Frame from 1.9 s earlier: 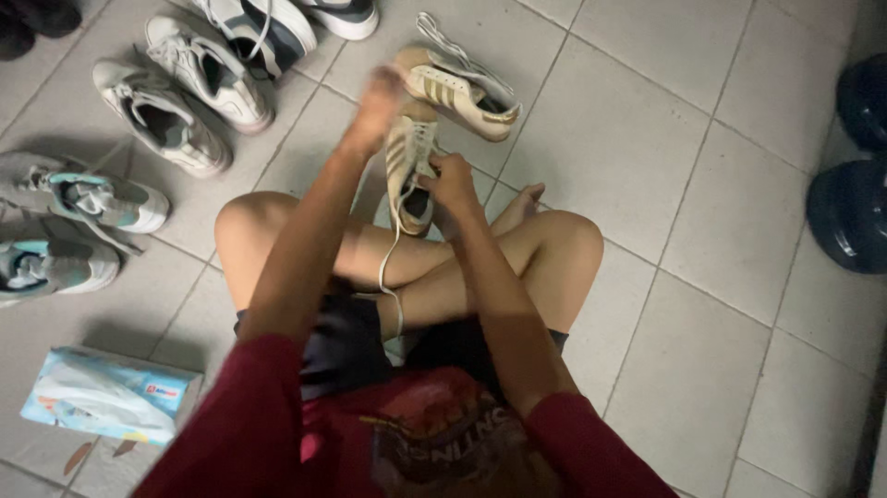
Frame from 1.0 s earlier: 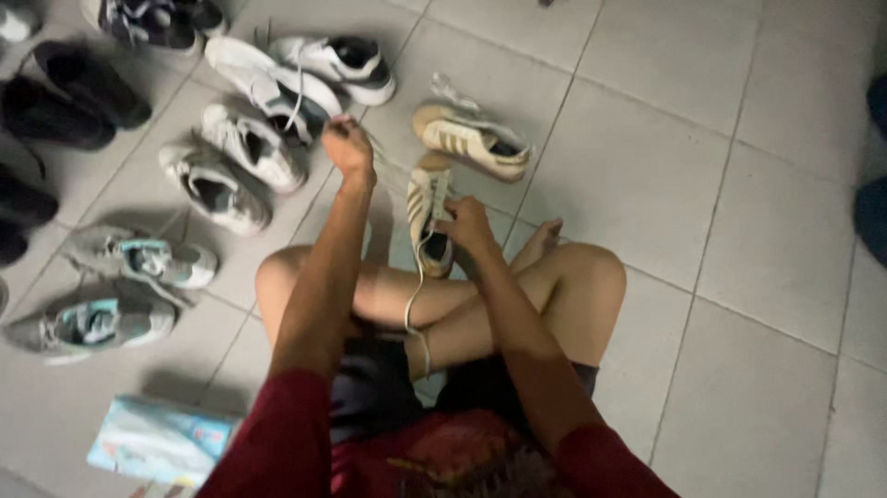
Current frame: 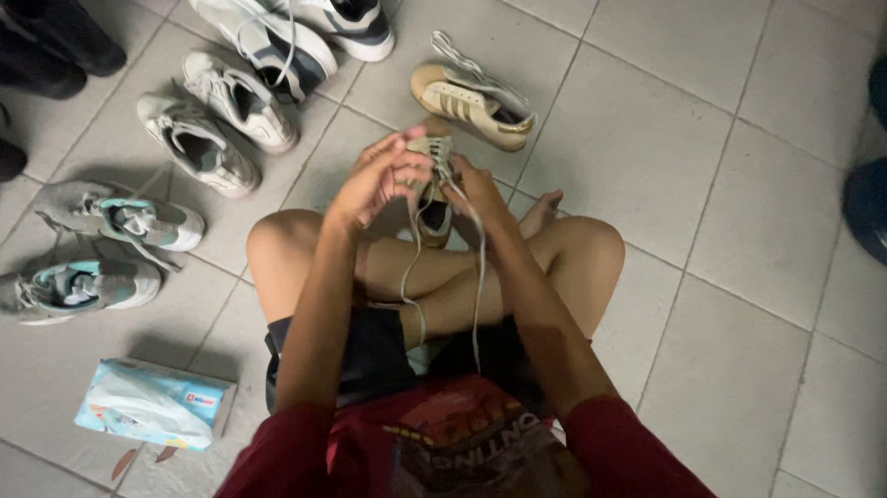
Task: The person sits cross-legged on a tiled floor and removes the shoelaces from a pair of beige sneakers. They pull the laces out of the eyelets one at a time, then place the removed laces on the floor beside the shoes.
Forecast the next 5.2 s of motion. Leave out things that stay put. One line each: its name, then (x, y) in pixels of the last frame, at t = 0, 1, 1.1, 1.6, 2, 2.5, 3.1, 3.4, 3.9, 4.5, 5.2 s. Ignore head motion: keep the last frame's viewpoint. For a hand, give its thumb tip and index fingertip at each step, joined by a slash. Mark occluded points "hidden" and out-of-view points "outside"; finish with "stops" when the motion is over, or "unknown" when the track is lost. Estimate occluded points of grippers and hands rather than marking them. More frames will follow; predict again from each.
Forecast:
left hand: (413, 166)/(424, 143) (428, 203)/(429, 189) (428, 204)/(429, 190) (424, 201)/(427, 185) (422, 202)/(426, 184) (421, 199)/(422, 185) (420, 202)/(423, 185) (422, 202)/(425, 186) (420, 202)/(423, 184) (424, 204)/(429, 187) (423, 199)/(424, 182)
right hand: (445, 187)/(448, 162) (433, 160)/(434, 153) (428, 168)/(424, 149) (432, 161)/(430, 154) (433, 170)/(425, 164) (449, 151)/(451, 145) (446, 158)/(446, 154) (436, 170)/(434, 156) (432, 172)/(426, 171) (482, 115)/(478, 114) (446, 163)/(441, 160)

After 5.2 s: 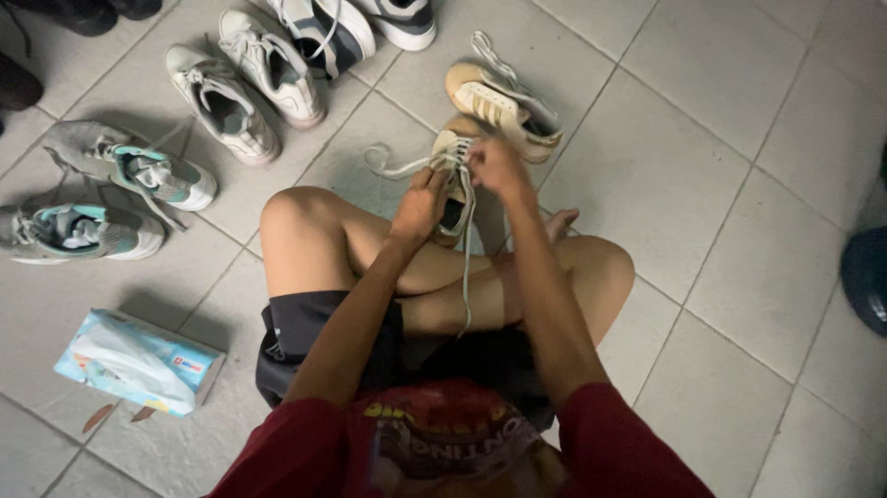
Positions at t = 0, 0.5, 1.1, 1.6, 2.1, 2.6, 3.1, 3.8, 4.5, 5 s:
white shoelace: (462, 158) (458, 158) (458, 156) (456, 164) (464, 158) (459, 151) (447, 148) (451, 151) stops
left hand: (443, 189)/(447, 171) (444, 191)/(449, 176) (450, 183)/(449, 162) (455, 145)/(456, 141) (459, 153)/(457, 151) (454, 139)/(457, 121) (424, 103)/(423, 96) (381, 52)/(371, 45) (477, 64)/(477, 54) (449, 159)/(448, 152)
right hand: (471, 156)/(466, 152) (463, 156)/(469, 152) (469, 162)/(472, 153) (457, 185)/(459, 177) (462, 174)/(468, 155) (459, 172)/(469, 149) (462, 176)/(473, 154) (464, 173)/(473, 155) stops

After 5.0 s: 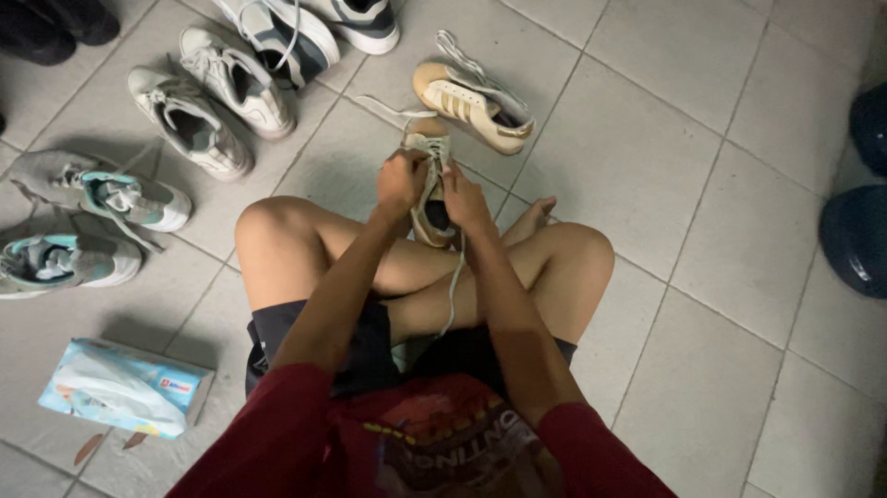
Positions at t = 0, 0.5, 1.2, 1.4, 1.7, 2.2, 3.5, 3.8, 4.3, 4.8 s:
beige sneaker with gold stripes: (431, 183) (427, 182) (422, 181) (422, 190) (421, 187) (420, 191) (411, 185) (440, 186) (440, 174) (450, 176)
white shoelace: (435, 156) (433, 154) (424, 151) (424, 160) (412, 154) (405, 163) (374, 148) (386, 158) (443, 157) (451, 159)
left hand: (427, 164)/(426, 158) (424, 162)/(422, 167) (406, 146)/(397, 124) (409, 149)/(401, 140) (388, 134)/(389, 129) (366, 148)/(374, 155) (286, 119)/(277, 122) (255, 148)/(258, 135) (458, 205)/(447, 167) (474, 216)/(454, 181)
right hand: (445, 170)/(450, 160) (433, 182)/(447, 159) (434, 182)/(445, 160) (434, 181)/(444, 159) (433, 182)/(443, 159) (430, 188)/(440, 167) (436, 181)/(439, 170) (460, 188)/(466, 173) (463, 163)/(464, 158) (465, 162)/(470, 154)

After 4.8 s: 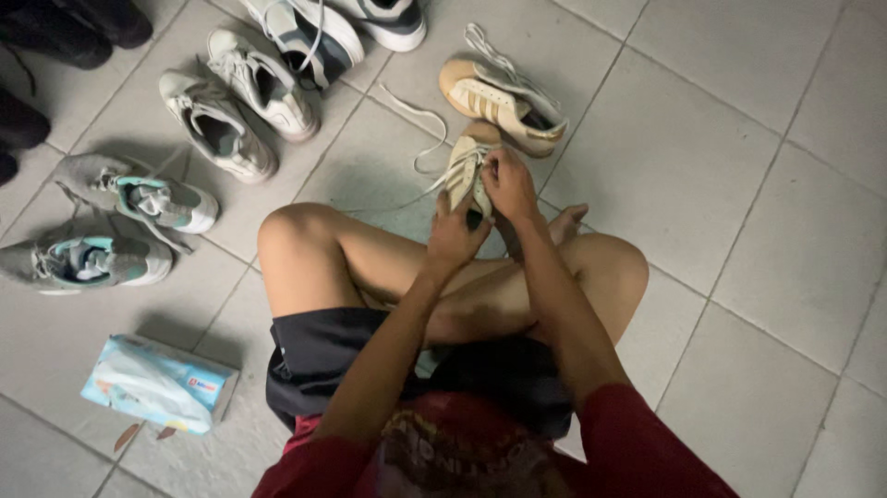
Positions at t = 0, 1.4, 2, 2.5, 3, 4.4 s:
right hand: (486, 162)/(491, 154) (486, 155)/(488, 145) (499, 138)/(500, 137) (494, 147)/(498, 141) (490, 156)/(496, 148) (488, 150)/(494, 150)

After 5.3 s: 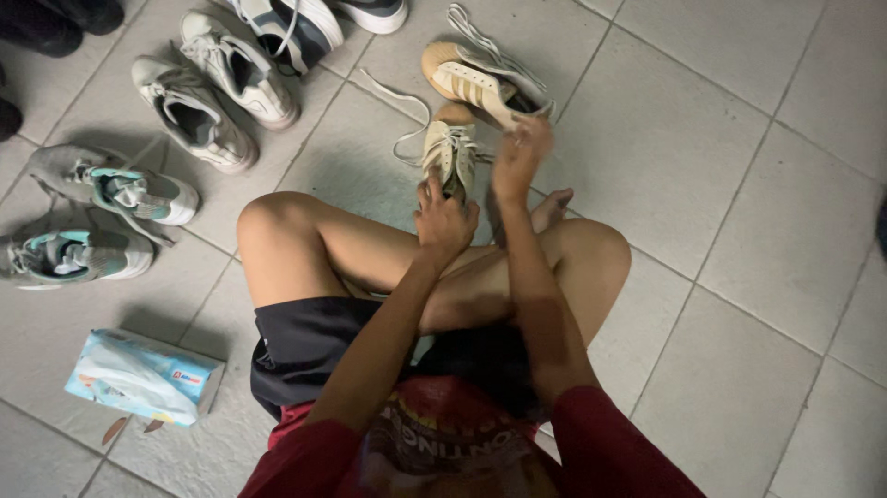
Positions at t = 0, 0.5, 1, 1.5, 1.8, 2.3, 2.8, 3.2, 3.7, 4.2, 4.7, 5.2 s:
beige sneaker with gold stripes: (449, 156) (449, 159) (448, 161) (450, 179) (450, 175) (452, 178) (448, 175) stops
white shoelace: (460, 144) (460, 144) (454, 143) (456, 139) (459, 136) (456, 139) (449, 139) (451, 140) (444, 135) (445, 143) (446, 137) (442, 127)
left hand: (475, 207)/(463, 193) (475, 208)/(462, 194) (468, 204)/(459, 181) (449, 144)/(444, 142) (447, 138)/(444, 128) (453, 146)/(447, 144) (437, 123)/(432, 115) (445, 147)/(436, 145) (429, 125)/(416, 121) (427, 122)/(427, 122) (437, 149)/(433, 144) (387, 82)/(397, 96)
right hand: (516, 133)/(523, 121) (538, 132)/(545, 125) (457, 155)/(470, 132) (459, 164)/(468, 151) (459, 165)/(466, 151) (456, 171)/(465, 157) (455, 170)/(464, 161) (455, 171)/(463, 160) (455, 169)/(463, 159) stops

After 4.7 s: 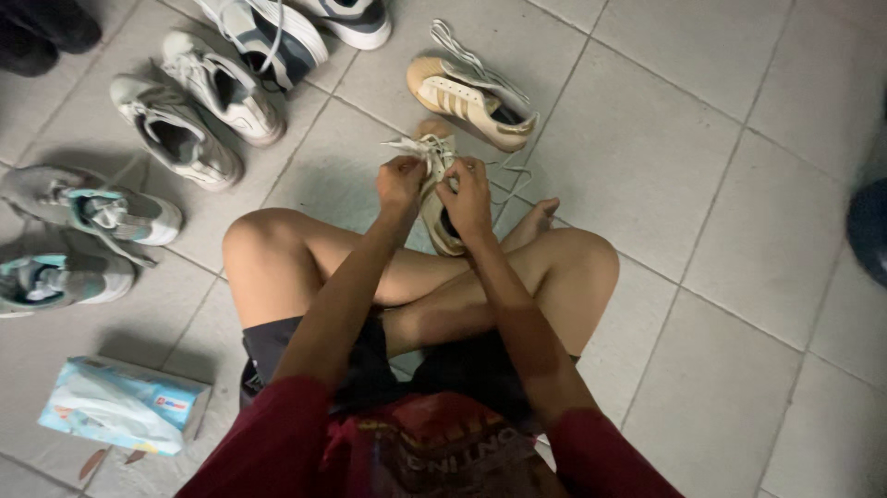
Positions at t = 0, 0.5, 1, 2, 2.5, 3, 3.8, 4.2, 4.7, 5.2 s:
white shoelace: (430, 152) (425, 142) (436, 151) (427, 158) (447, 162) (444, 159) (436, 158) (436, 158) (439, 172) (430, 153)
left hand: (421, 164)/(417, 159) (368, 97)/(379, 110) (434, 155)/(431, 157) (363, 158)/(355, 140) (440, 151)/(437, 148) (437, 147)/(438, 137) (427, 147)/(422, 133) (422, 137)/(422, 137) (443, 156)/(437, 147) (402, 116)/(398, 108)
right hand: (443, 183)/(451, 174) (445, 180)/(452, 172) (444, 183)/(453, 173) (448, 176)/(456, 173) (450, 174)/(455, 166) (448, 173)/(452, 165) (447, 181)/(446, 162) stops

